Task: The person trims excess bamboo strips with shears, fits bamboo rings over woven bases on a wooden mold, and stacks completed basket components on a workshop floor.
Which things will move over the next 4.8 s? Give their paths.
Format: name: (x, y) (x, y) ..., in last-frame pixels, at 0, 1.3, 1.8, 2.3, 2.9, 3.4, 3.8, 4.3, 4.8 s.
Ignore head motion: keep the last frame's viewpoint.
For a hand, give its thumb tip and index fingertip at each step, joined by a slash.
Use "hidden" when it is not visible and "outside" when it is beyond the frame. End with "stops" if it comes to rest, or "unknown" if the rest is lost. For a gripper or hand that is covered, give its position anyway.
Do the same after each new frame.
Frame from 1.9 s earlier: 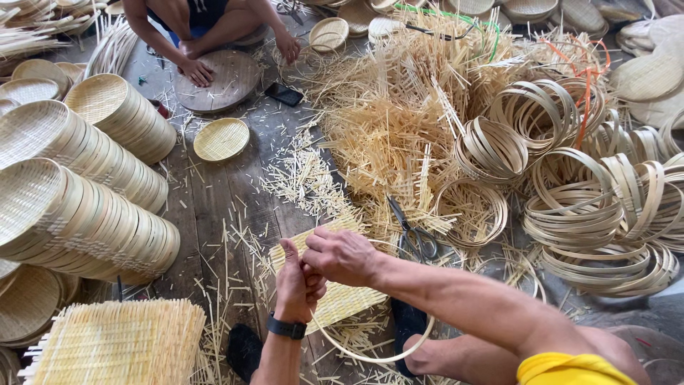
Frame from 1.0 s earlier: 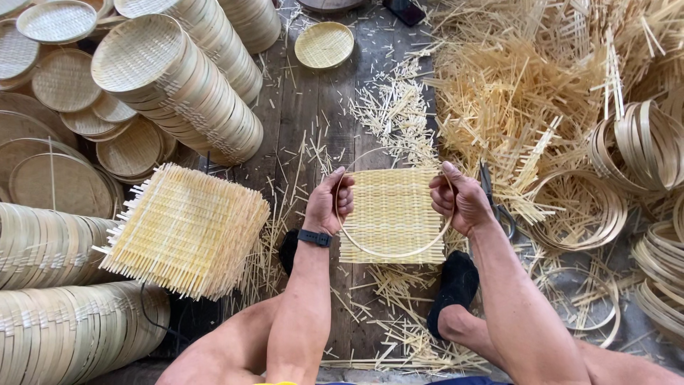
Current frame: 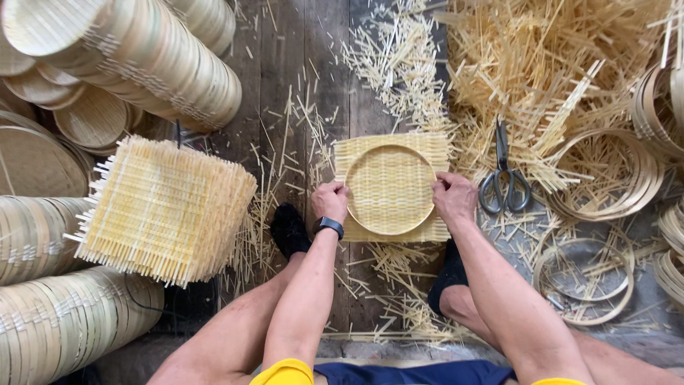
woven bamboo mat: (391, 188) (391, 188) (396, 176) (397, 177) (390, 191) (389, 193) (389, 192) (396, 185) (391, 188)
large metal shears: (502, 174) (502, 174) (502, 174) (502, 174) (502, 174) (502, 174) (502, 174) (502, 174) (486, 189)
left hand: (346, 188)/(343, 183) (351, 188)/(345, 184) (375, 156)/(366, 145) (385, 146)/(384, 144) (380, 138)/(378, 148) (380, 140)/(372, 156) (392, 156)/(371, 147) (387, 206)/(395, 201) (416, 192)/(387, 164)
right hand: (436, 184)/(438, 174) (439, 179)/(446, 174) (383, 217)/(390, 176) (370, 229)/(363, 197) (392, 147)/(393, 150) (402, 147)/(407, 167) (410, 143)/(412, 152) (532, 209)/(541, 217) (484, 219)/(491, 214)

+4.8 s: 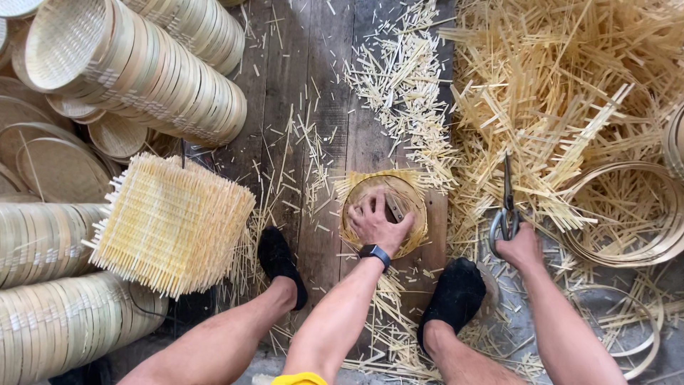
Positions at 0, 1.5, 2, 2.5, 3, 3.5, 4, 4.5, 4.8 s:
thin bamboo ring: (383, 212) (405, 217) (412, 215) (414, 221) (414, 219) (411, 224) (409, 230) stops
woven bamboo mat: (383, 212) (406, 218) (412, 216) (414, 222) (413, 220) (410, 225) (409, 231) stops
round wooden mold: (386, 209) (406, 216) (413, 214) (416, 221) (415, 219) (414, 223) (412, 229) (404, 229) (410, 231)
large metal shears: (508, 210) (472, 241) (467, 213) (481, 216) (474, 213) (470, 212) (467, 212) (466, 210) (455, 211)
left hand: (410, 217)/(380, 186) (423, 237)/(395, 190) (424, 238)/(404, 188) (413, 249)/(417, 196) (431, 246)/(403, 189) (410, 248)/(406, 191) (395, 254)/(420, 204) (422, 241)/(374, 199) (419, 255)/(402, 199)
right hand: (502, 244)/(512, 239) (469, 256)/(498, 256) (473, 228)/(499, 225) (491, 222)/(510, 227) (486, 222)/(496, 227) (496, 217)/(501, 220) (478, 222)/(498, 218) (474, 227)/(498, 216) (476, 225)/(486, 217)

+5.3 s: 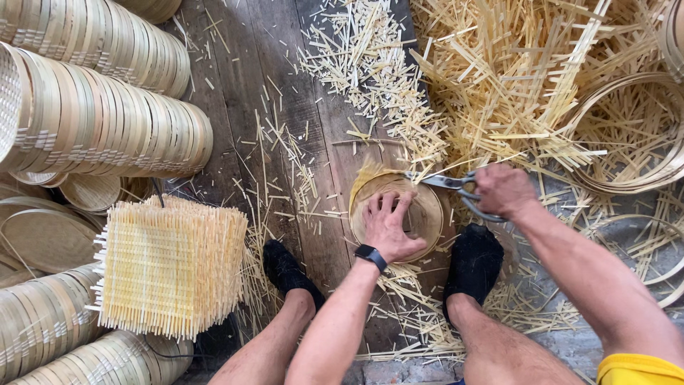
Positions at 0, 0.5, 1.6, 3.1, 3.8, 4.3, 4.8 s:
thin bamboo ring: (397, 217) (387, 214) (393, 211) (406, 216) (395, 217) (397, 199) (377, 214)
woven bamboo mat: (397, 217) (387, 214) (393, 211) (406, 216) (395, 217) (397, 199) (377, 214)
round wooden mold: (399, 217) (389, 212) (394, 211) (403, 216) (393, 218) (404, 212) (413, 227)
large metal shears: (457, 184) (455, 181) (470, 178) (503, 166) stops
left hand: (421, 241)/(414, 191) (422, 216)/(380, 182) (409, 225)/(407, 194) (361, 209)/(355, 209) (379, 249)/(378, 242) (378, 229)/(373, 213) (333, 210)/(333, 206)
right hand: (474, 189)/(491, 186) (470, 183)/(489, 181) (486, 181)/(497, 191) (441, 210)/(450, 211) (436, 225)/(440, 228) (415, 220)/(417, 204) (437, 231)/(418, 214)

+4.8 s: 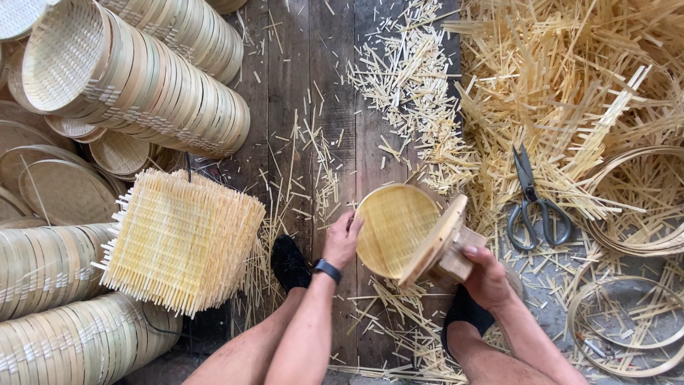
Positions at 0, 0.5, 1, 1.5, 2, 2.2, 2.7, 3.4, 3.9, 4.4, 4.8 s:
thin bamboo ring: (398, 230) (306, 44) (309, 17) stops
woven bamboo mat: (398, 230) (306, 44) (309, 17) stops
round wooden mold: (440, 244) (439, 244) (414, 226) (400, 219) (402, 219) (402, 220) (401, 218) hidden hidden hidden hidden
woven bamboo mat: (169, 242) (169, 242) (169, 242) (160, 238) (210, 219) (208, 218) (195, 215) (410, 224) (404, 221) (417, 219) (417, 219)
woven bamboo mat: hidden hidden hidden hidden (145, 244) (148, 241) (156, 239) (225, 207) stops
thin bamboo ring: (628, 326) (628, 326) (628, 326) (628, 326) (628, 326) (628, 326) (628, 326) (628, 326) (628, 326) (628, 326) (653, 330)
thin bamboo ring: (628, 315) (628, 315) (628, 315) (628, 315) (628, 315) (628, 315) (628, 315) (628, 315) (628, 315) (628, 315) (653, 324)
left hand: (360, 217)/(359, 214) (358, 191)/(364, 192) (309, 205)/(301, 191) (197, 250)/(179, 233) (253, 246)/(201, 214) (248, 243)/(197, 214) (220, 240)/(202, 209) (380, 287)/(405, 275) (356, 224)/(350, 216) (345, 210)/(324, 197) (322, 208)/(311, 198)
right hand: (465, 251)/(445, 233) (465, 256)/(446, 236) (448, 237)/(444, 233) (433, 239)/(428, 232) (437, 241)/(432, 244) (438, 243)/(432, 247) (440, 244)/(435, 250) (449, 229)/(452, 223) (441, 228)/(450, 221) (679, 261)/outside (664, 303)/outside

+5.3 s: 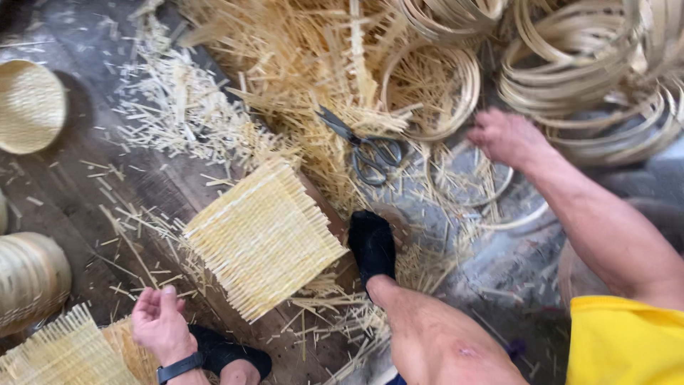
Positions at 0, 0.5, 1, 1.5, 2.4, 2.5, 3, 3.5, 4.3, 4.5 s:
thin bamboo ring: (502, 176) (371, 206) (308, 186) (332, 265) (220, 235) (246, 248) (245, 242) (271, 224) (279, 221) (287, 220)
thin bamboo ring: (502, 176) (374, 202) (446, 130) (426, 99) stops
left hand: (169, 286)/(152, 286) (262, 206)/(271, 193) (229, 209)/(247, 198) (243, 255)/(257, 248) (126, 293)/(151, 279) (142, 279)/(169, 274) (154, 271)/(172, 285) (220, 254)/(214, 253) (237, 253)/(229, 251) (244, 254)/(238, 252)
right hand: (474, 145)/(468, 140) (330, 158)/(321, 161) (499, 78)/(496, 69) (266, 258)/(251, 247) (253, 178)/(248, 211) (252, 187)/(260, 212) (261, 181)/(290, 201) (295, 197)/(296, 187) (305, 195)/(306, 186) (309, 196)/(311, 184)

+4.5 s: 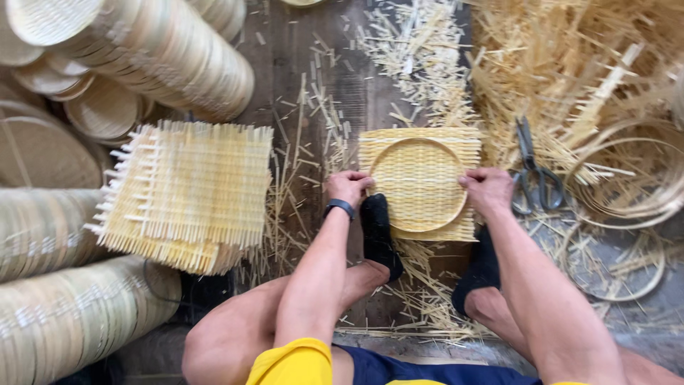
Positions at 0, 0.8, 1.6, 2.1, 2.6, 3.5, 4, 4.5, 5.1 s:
round wooden mold: hidden hidden hidden hidden hidden hidden (433, 153) (407, 182) (429, 182)
large metal shears: (531, 172) (531, 172) (531, 172) (531, 172) (531, 172) (531, 172) (531, 172) (509, 180) (497, 199)
woven bamboo mat: (419, 184) (419, 174) (427, 175) (433, 176) (422, 193) (413, 187) (435, 163) (413, 182) (434, 178)
thin bamboo ring: (418, 184) (422, 185) (423, 188) (422, 190) (419, 194) (410, 190) (430, 163) (407, 184) (427, 182)
left hand: (372, 181)/(367, 176) (380, 163)/(374, 159) (415, 145)/(416, 141) (417, 146)/(417, 138) (420, 137)/(408, 147) (413, 133)/(403, 146) (412, 185)/(428, 176) (429, 186)/(381, 157) (448, 189)/(424, 147)
right hand: (459, 179)/(468, 173) (407, 222)/(414, 173) (398, 224)/(392, 192) (395, 231)/(392, 196) (432, 142)/(429, 144) (438, 139)/(435, 161) (598, 185)/(610, 189) (511, 210)/(524, 198) (495, 208)/(515, 198)

